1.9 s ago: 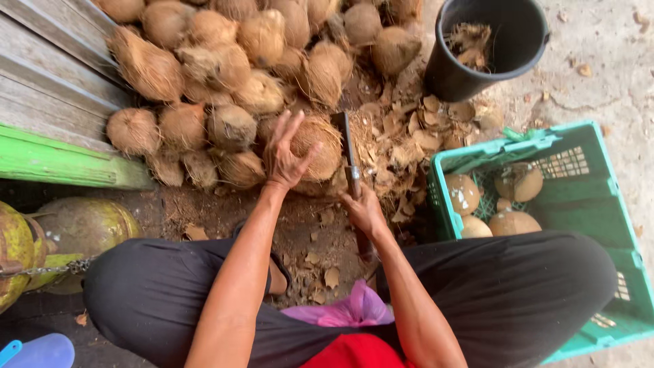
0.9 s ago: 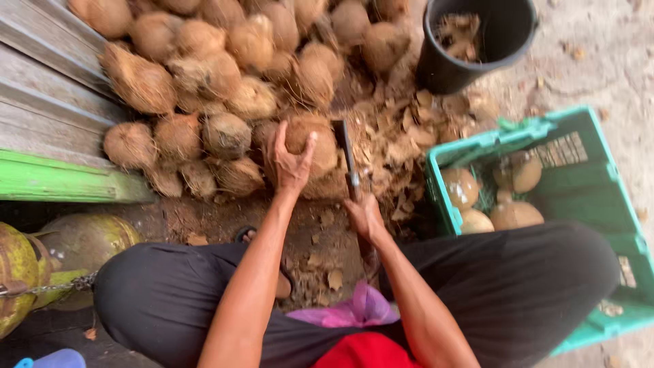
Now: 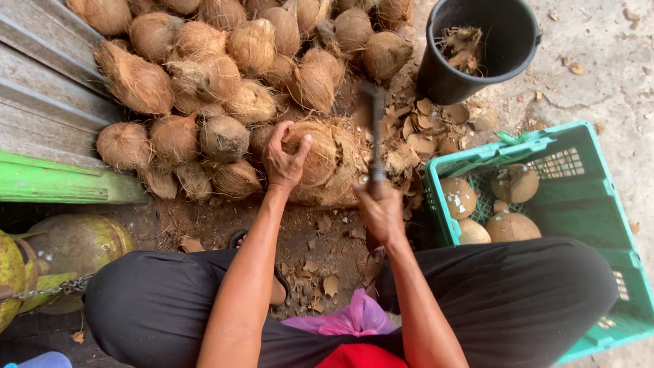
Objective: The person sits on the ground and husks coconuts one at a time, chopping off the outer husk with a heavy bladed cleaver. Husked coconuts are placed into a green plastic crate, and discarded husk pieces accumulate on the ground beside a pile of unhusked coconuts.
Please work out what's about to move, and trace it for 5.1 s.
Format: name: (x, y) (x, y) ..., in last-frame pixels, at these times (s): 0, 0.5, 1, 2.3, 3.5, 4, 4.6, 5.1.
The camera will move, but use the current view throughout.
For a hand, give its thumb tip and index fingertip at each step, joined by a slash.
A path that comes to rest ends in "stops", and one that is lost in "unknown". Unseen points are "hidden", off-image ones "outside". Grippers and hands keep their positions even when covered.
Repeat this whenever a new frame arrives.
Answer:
brown fibrous coconut: (310, 153) (309, 156) (308, 154) (296, 149) (275, 161) (282, 144) (285, 140) (281, 146)
cleaver with wooden handle: (377, 166) (393, 140) (401, 154) (341, 188) (322, 166) stops
clump of coconut husk: hidden hidden hidden hidden (315, 152) (327, 162) (503, 32) (449, 23)
left hand: (306, 137)/(294, 126) (305, 141)/(292, 128) (304, 147)/(290, 129) (280, 134)/(264, 126) (269, 171)/(252, 132) (302, 135)/(251, 114) (306, 145)/(249, 107) (304, 166)/(266, 116)
right hand: (358, 187)/(365, 204) (366, 168)/(372, 192) (366, 176)/(371, 193) (334, 208)/(334, 216) (306, 184)/(339, 138) (318, 175)/(317, 171) (473, 90)/(517, 18) (308, 136)/(316, 152)

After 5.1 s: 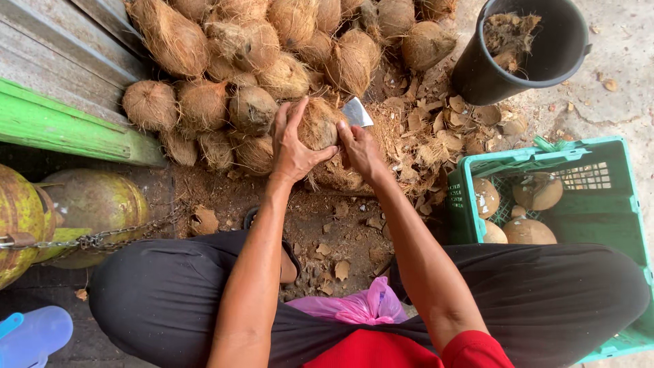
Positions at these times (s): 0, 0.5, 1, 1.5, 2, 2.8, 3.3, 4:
brown fibrous coconut: (315, 129) (330, 140) (327, 151) (329, 137) (319, 120) (331, 128) stops
cleaver with wooden handle: (361, 128) (361, 128) (361, 128) (361, 128) (361, 128) (407, 149) hidden (595, 124)
long strip of husk fiber: hidden (336, 183) (363, 184) (377, 184) outside (567, 24) stops
left hand: (335, 152)/(305, 97) (352, 128)/(300, 97) (338, 148)/(319, 117) (355, 140)/(315, 108) (341, 120)/(302, 94) (337, 114)/(305, 92) (326, 95)/(316, 106) (324, 98)/(315, 105)
right hand: (344, 123)/(346, 139) (341, 166)/(345, 181) (380, 197)/(376, 201) (397, 189)/(394, 187) (602, 2)/(613, 3) (381, 179)/(389, 159) (400, 174)/(401, 171) (390, 181)/(390, 191)

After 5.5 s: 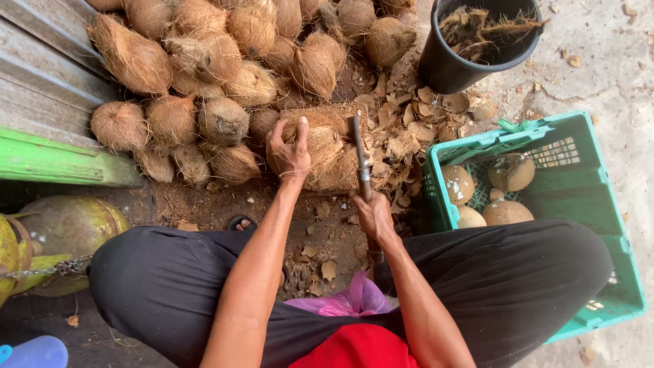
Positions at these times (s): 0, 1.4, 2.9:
brown fibrous coconut: (311, 145) (308, 130) (302, 114)
cleaver with wooden handle: (364, 173) (353, 152) (412, 115)
left hand: (300, 119)/(286, 117) (300, 99)/(297, 106) (284, 79)/(279, 94)
right hand: (351, 192)/(357, 207) (345, 176)/(349, 192) (366, 153)/(366, 177)

